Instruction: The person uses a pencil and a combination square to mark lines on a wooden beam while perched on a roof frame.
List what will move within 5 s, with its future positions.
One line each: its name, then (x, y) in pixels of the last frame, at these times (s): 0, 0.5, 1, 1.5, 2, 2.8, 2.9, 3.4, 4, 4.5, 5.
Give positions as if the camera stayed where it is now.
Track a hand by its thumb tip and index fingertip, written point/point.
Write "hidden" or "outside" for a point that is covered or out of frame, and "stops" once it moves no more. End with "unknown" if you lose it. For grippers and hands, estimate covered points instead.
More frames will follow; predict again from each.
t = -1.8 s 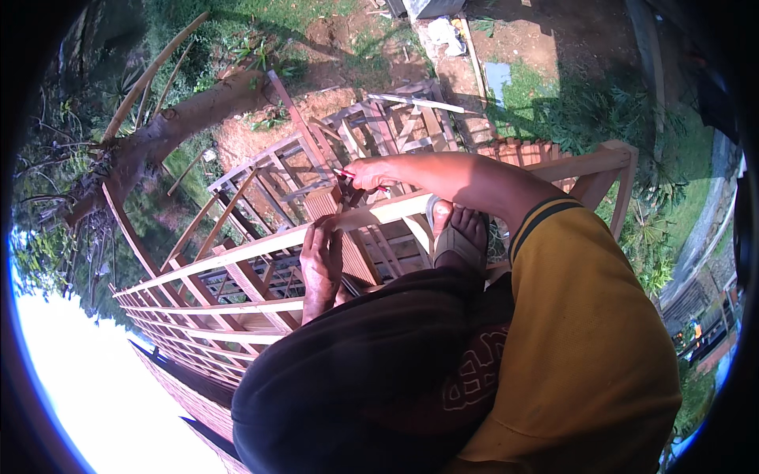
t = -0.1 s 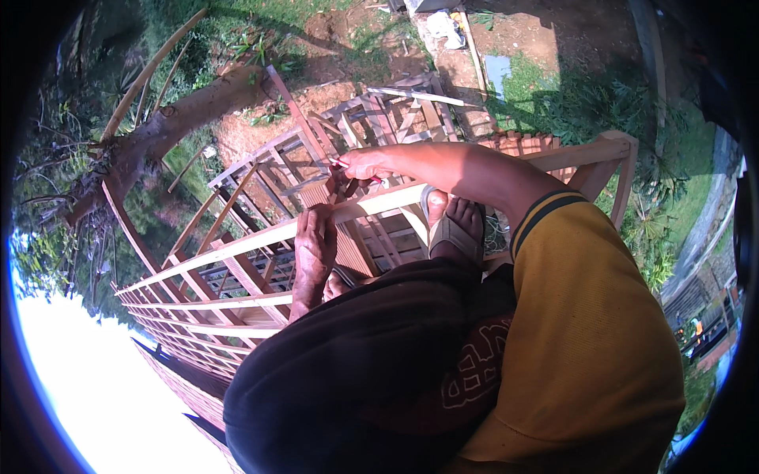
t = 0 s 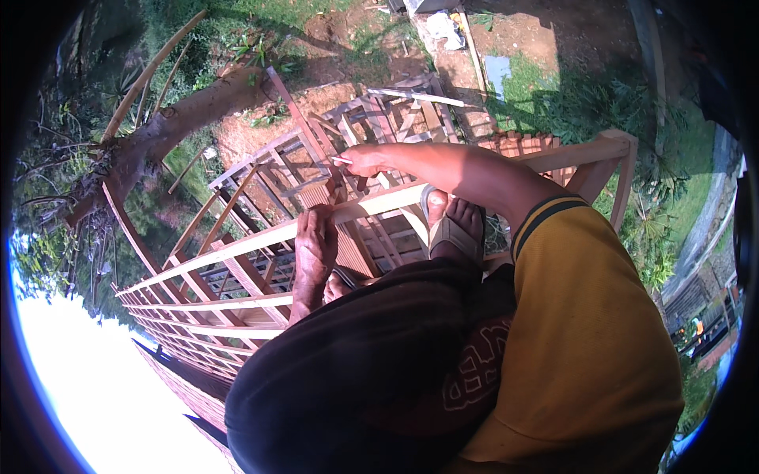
red pencil: (342, 160) (353, 188) (351, 186) (343, 186) (373, 156) (288, 218) (260, 217) (268, 217) (260, 215) (248, 228) (251, 224)
metal protractor with ruler arm: (332, 192) (332, 193) (332, 190) (333, 194) (271, 166) (226, 231) (228, 233) (226, 238) stops
left hand: (329, 219)/(330, 209) (329, 219)/(330, 208) (328, 217)/(328, 207) (328, 219)/(329, 209) (261, 193)/(261, 178) (221, 246)/(221, 238) (222, 247)/(222, 240) (220, 253)/(221, 246) stops
right hand: (348, 173)/(345, 174) (369, 191)/(356, 189) (366, 187)/(354, 189) (361, 192)/(345, 197) (386, 153)/(383, 155) (296, 218)/(293, 214) (270, 220)/(265, 213) (276, 219)/(271, 215) (270, 218)/(263, 212) (256, 223)/(251, 223) (263, 224)/(258, 224)

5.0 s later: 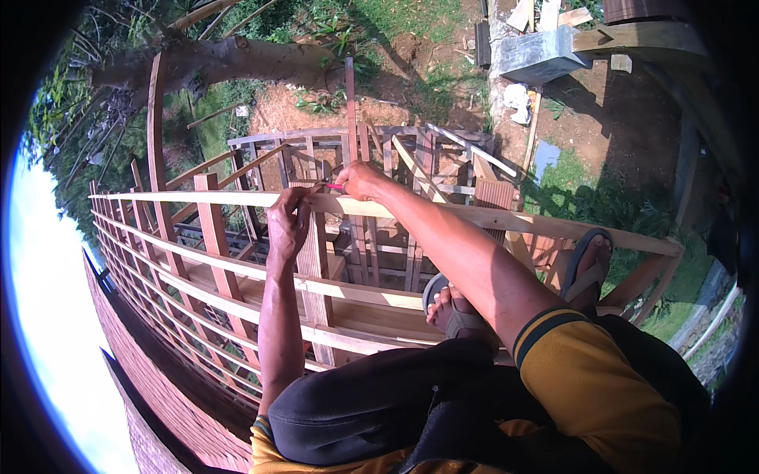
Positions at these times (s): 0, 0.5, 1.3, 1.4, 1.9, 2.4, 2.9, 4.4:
red pencil: (337, 186) (329, 191) (373, 188) (369, 213) (368, 203) (276, 178) (88, 275) (76, 323)
metal protractor with ruler arm: (315, 186) (318, 185) (340, 233) (333, 251) (336, 223) (266, 199) (115, 274) (90, 327)
left hand: (302, 200)/(308, 190) (302, 200)/(309, 189) (293, 243)/(305, 235) (287, 257)/(300, 248) (251, 344)/(255, 339) (287, 340)/(295, 344) (294, 342)/(301, 347) (303, 325)/(307, 335)
right hand: (355, 194)/(343, 191) (343, 191)/(328, 188) (352, 220)/(350, 194) (355, 244)/(356, 230) (355, 225)/(357, 224) (275, 199)/(282, 196) (108, 279)/(113, 270) (84, 331)/(86, 323)

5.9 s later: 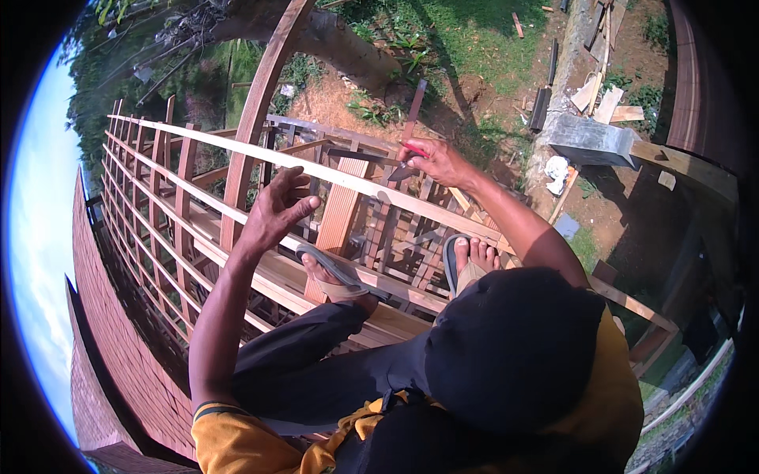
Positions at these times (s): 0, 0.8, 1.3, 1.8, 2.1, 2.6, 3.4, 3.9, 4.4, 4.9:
red pencil: (414, 149) (397, 149) (392, 175) (397, 170) (399, 169) (398, 168) (378, 180) (371, 184) (367, 187) (364, 188)
metal protractor with ruler arm: (385, 162) (375, 171) (367, 175) stops
left hand: (315, 205)/(300, 174) (357, 173)/(353, 177) (352, 178)/(348, 183) (351, 180)/(346, 186) (349, 182)/(342, 189) (351, 181)/(345, 187) (349, 182)/(344, 188) (353, 180)/(348, 185) (349, 182)/(344, 189) (354, 178)/(350, 185)
right hand: (408, 165)/(402, 158) (398, 162)/(394, 144) (395, 191)/(394, 186) (398, 184)/(397, 180) (399, 184)/(399, 180) (398, 183)/(398, 180) (390, 193)/(388, 192) (380, 189)/(377, 194) (378, 189)/(371, 191) (376, 191)/(372, 191)

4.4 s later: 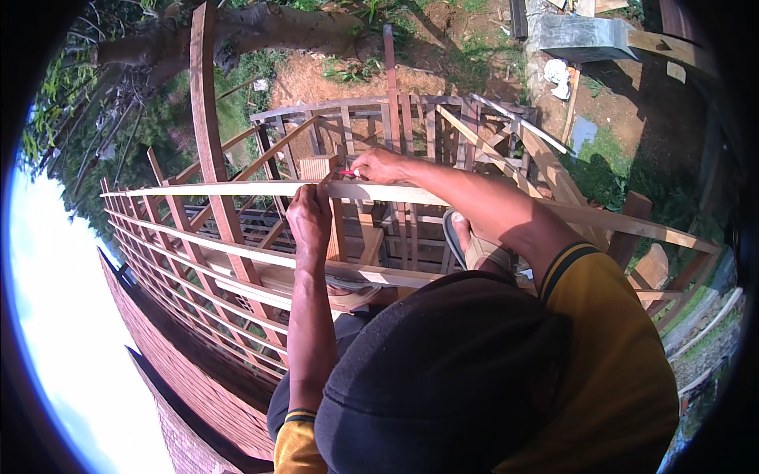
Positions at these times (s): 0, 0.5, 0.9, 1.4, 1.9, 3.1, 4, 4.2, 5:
red pencil: (349, 173) (345, 177) (377, 166) (400, 168) (399, 132) (348, 157) (344, 171) stops
metal protractor with ruler arm: (331, 175) (334, 175) (196, 159) (152, 265) (183, 210) (207, 156) (214, 172) (221, 173) (221, 175)
left hand: (318, 187)/(317, 195) (321, 183)/(321, 189) (164, 194)/(172, 187) (138, 307)/(144, 297) (170, 233)/(180, 225) (198, 178)/(206, 171) (201, 189)/(205, 187) (208, 185)/(211, 186) (208, 186)/(211, 188)
right hand: (360, 171)/(355, 174) (357, 177)/(354, 176) (372, 174)/(389, 167) (393, 196)/(393, 175) (398, 158)/(408, 132) (342, 179)/(357, 151) (339, 193)/(355, 170) (335, 192)/(349, 171) (336, 194)/(348, 172)

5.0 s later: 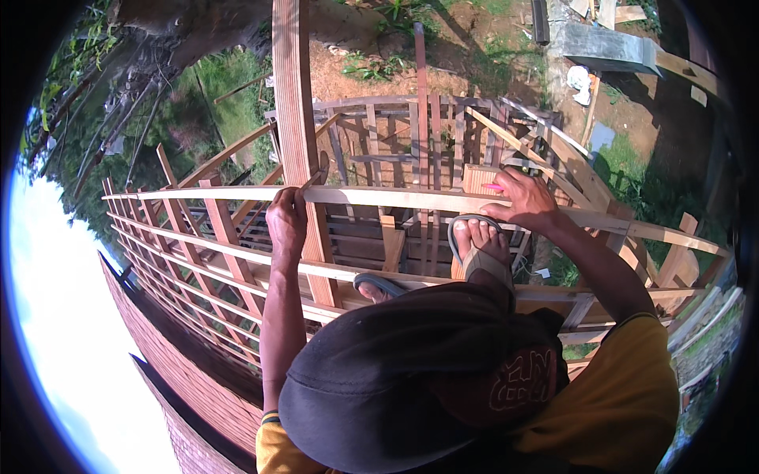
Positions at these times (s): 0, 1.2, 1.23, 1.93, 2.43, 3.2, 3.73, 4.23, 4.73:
red pencil: (493, 186) (396, 159) (380, 162) (328, 177) (324, 180) (320, 183) (358, 183) (371, 179) (385, 176)
metal protractor with ruler arm: (315, 177) (312, 180) (311, 180) (313, 179) (311, 181) (309, 182) (235, 139) (139, 342) (187, 300)
left hand: (297, 191)/(299, 193) (295, 194)/(296, 193) (295, 194)/(295, 194) (296, 192)/(298, 192) (295, 193)/(296, 194) (294, 192)/(297, 193) (207, 193)/(216, 185) (144, 386)/(144, 377) (182, 330)/(187, 325)
right hand: (490, 210)/(500, 186) (413, 165)/(406, 155) (395, 165)/(391, 159) (345, 175)/(335, 177) (340, 182)/(329, 180) (336, 180)/(327, 180) (358, 203)/(370, 179) (366, 193)/(371, 175) (379, 183)/(384, 164)

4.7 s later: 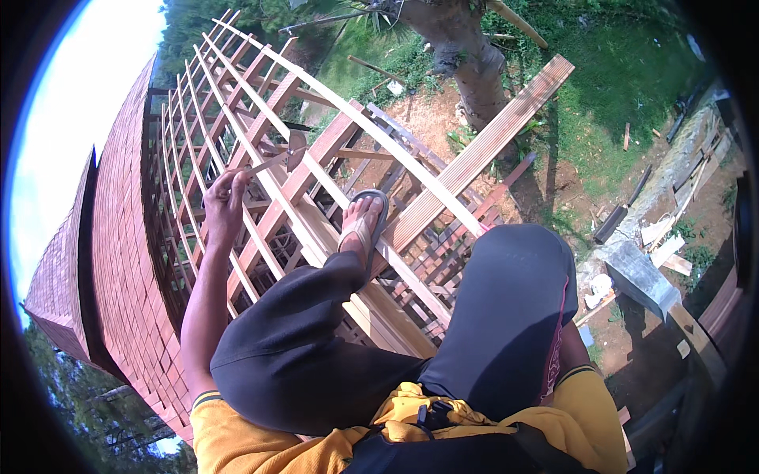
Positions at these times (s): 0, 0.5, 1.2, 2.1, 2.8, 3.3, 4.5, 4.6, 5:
red pencil: (498, 239) (509, 245) (581, 318) (413, 151) (392, 146) stops
metal protractor with ruler arm: (277, 159) (306, 138) (391, 106) (301, 137) (376, 100) (369, 112) stops
left hand: (241, 174)/(245, 175) (280, 145)/(286, 147) (384, 104)/(382, 108) (270, 145)/(277, 149) (353, 96)/(351, 100) (355, 106)/(348, 111) stops
right hand: (492, 239)/(500, 231) (499, 241)/(508, 236) (573, 306)/(576, 313) (410, 156)/(414, 149) (384, 155)/(396, 149) (383, 154)/(394, 152) (384, 155)/(393, 151) (384, 155)/(393, 151) (386, 147)/(393, 148)

